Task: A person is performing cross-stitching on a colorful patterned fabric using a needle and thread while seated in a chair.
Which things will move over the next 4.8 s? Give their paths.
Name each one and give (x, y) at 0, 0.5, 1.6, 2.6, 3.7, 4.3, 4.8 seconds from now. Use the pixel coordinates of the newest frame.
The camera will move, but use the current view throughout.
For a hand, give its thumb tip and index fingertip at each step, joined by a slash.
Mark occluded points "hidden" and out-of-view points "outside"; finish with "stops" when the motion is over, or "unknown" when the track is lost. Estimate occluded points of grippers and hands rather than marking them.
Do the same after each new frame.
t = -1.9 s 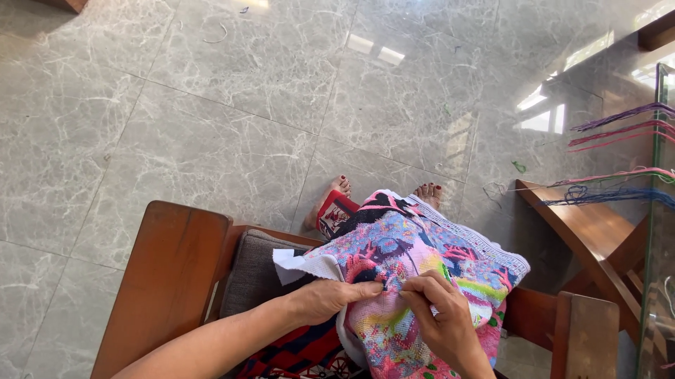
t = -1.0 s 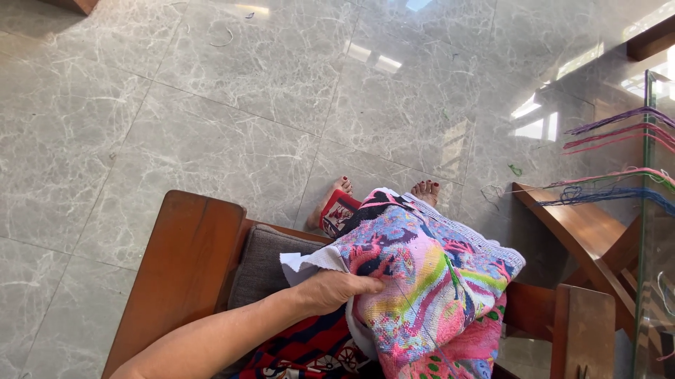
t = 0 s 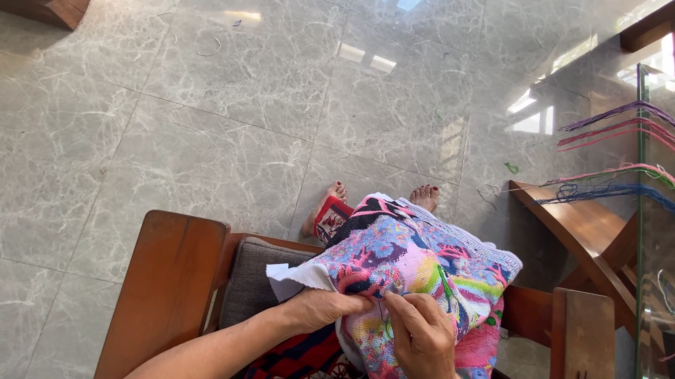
needle with dark blue thread: (382, 296) (385, 302) (381, 308) (388, 313) (385, 312) (380, 313) (379, 314)
left hand: (379, 301)/(379, 291) (376, 298)/(378, 295) (378, 299)/(381, 304) (382, 306)/(390, 310) (379, 308)/(380, 311) (377, 309)/(371, 309) (375, 310)/(374, 309)
right hand: (389, 303)/(388, 292) (390, 303)/(388, 301) (384, 314)/(386, 309) (393, 321)/(396, 315) (386, 317)/(390, 314) (382, 315)/(386, 313) (380, 318)/(383, 314)

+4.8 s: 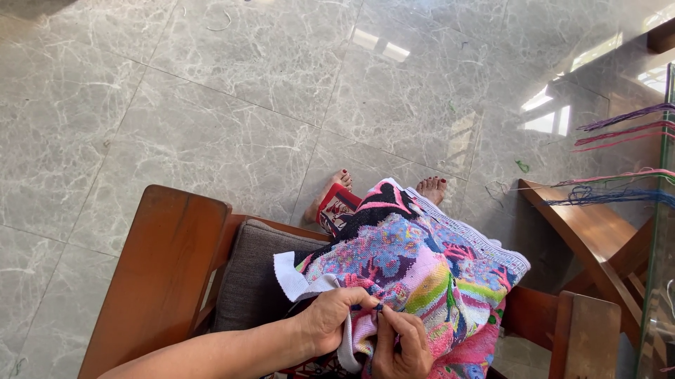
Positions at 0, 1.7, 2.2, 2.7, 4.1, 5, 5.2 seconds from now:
needle with dark blue thread: (380, 307) (379, 298) (379, 300) (381, 298) (514, 191) (378, 287) (378, 288)
left hand: (376, 303)/(374, 302) (373, 307)/(382, 293) (375, 309)/(385, 292) (376, 306)/(383, 294) (375, 296)/(387, 273) (375, 289)/(383, 279) (375, 290)/(384, 277)

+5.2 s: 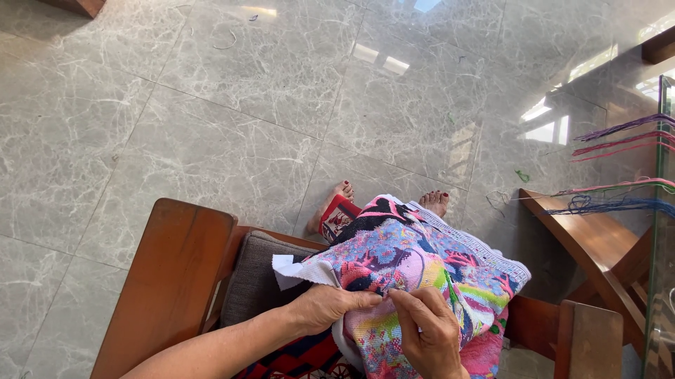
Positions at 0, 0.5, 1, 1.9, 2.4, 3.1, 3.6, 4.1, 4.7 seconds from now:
left hand: (383, 298)/(391, 286) (386, 290)/(388, 277) (380, 290)/(391, 290) (387, 304)/(396, 297) (389, 301)/(400, 275) (391, 306)/(400, 293) (392, 307)/(403, 287) (391, 298)/(399, 282) (391, 298)/(391, 293)

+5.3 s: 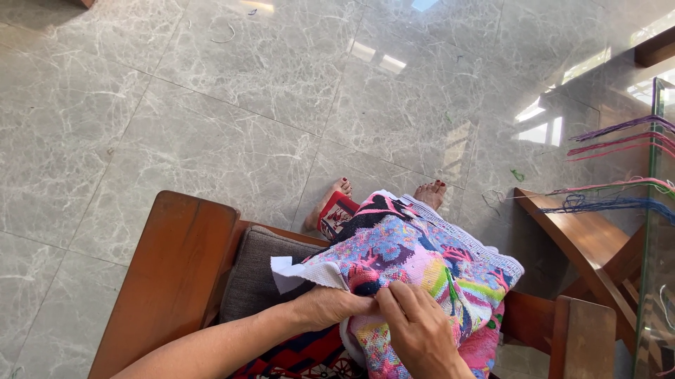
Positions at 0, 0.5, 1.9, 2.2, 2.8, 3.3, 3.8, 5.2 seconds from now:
needle with dark blue thread: (378, 295) (560, 224) (391, 292) (388, 292) (388, 293) (388, 295) (393, 294) (410, 332)
left hand: (389, 306)/(394, 297) (391, 300)/(393, 268) (390, 294)/(396, 280) (390, 294)/(396, 283) (386, 288)/(396, 280) (383, 291)/(385, 285) (387, 288)/(389, 280) (394, 313)/(404, 292)
right hand: (387, 297)/(381, 292) (621, 252)/(615, 263) (400, 298)/(395, 288) (397, 297)/(391, 289) (398, 295)/(393, 293) (396, 293)/(393, 297) (402, 293)/(401, 295) (419, 345)/(416, 344)

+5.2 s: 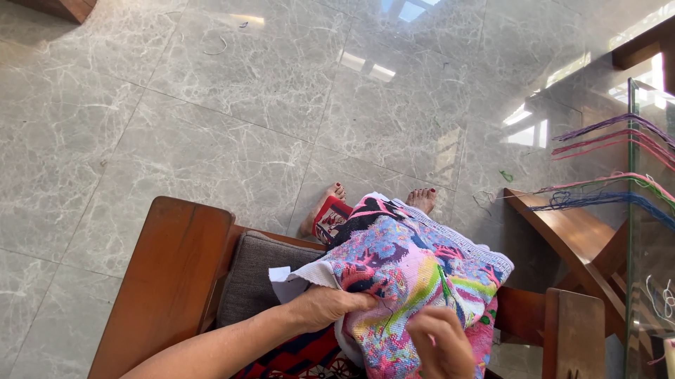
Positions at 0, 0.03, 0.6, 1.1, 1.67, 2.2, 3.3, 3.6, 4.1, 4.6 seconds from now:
needle with dark blue thread: (405, 321) (395, 309) (386, 296) (388, 299) (391, 306) (393, 314) (379, 304) (374, 294) (438, 212) (390, 287)
left hand: (388, 301)/(396, 281) (387, 300)/(396, 282) (385, 297)/(390, 288) (359, 300)/(382, 299) (382, 301)/(380, 309) (387, 314)/(390, 315) (375, 314)/(385, 304) (376, 304)/(384, 294) (370, 310)/(385, 294) (373, 286)/(379, 285)
right hand: (414, 333)/(411, 333) (405, 324)/(405, 319) (392, 305)/(396, 291) (396, 302)/(393, 297) (394, 309)/(394, 308) (392, 319)/(396, 315) (378, 317)/(389, 281) (379, 298)/(380, 285) (471, 213)/(467, 213) (402, 292)/(394, 282)

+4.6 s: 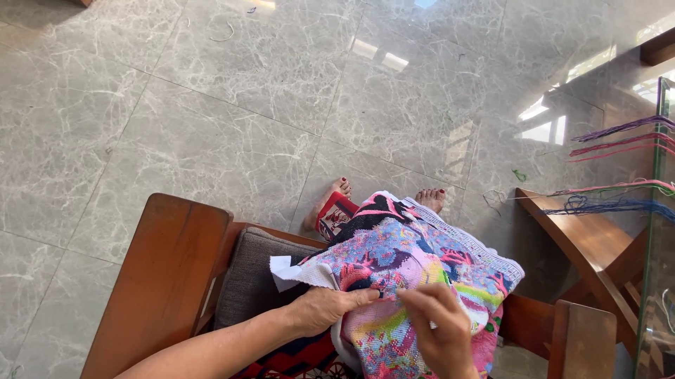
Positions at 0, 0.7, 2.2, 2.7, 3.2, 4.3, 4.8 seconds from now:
needle with dark blue thread: (395, 295) (385, 293) (376, 292) hidden hidden (386, 297) (387, 297)
left hand: (377, 293)/(384, 290) (371, 295)/(382, 293) (377, 301)/(392, 296) (381, 299)/(390, 277) (384, 305)/(393, 282) (383, 304)/(393, 287) (385, 290)/(391, 290)
right hand: (407, 300)/(400, 289) (398, 302)/(391, 290) (388, 300)/(384, 290) unknown

